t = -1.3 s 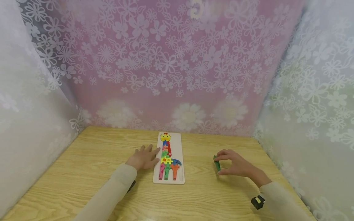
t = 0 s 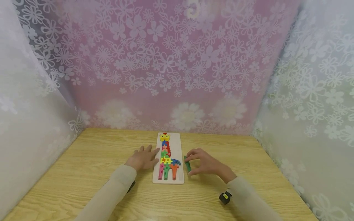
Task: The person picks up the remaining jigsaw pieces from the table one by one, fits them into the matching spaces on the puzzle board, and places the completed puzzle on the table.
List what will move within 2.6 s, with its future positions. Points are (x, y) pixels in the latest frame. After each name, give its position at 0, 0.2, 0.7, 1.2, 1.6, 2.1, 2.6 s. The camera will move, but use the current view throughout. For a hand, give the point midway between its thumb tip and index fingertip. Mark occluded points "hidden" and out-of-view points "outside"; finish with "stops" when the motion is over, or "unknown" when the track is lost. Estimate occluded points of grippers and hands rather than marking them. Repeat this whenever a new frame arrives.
green jigsaw piece: (188, 165) (186, 166) (183, 168) (181, 171) stops
right hand: (190, 168) (188, 169) (185, 171) (182, 174) stops

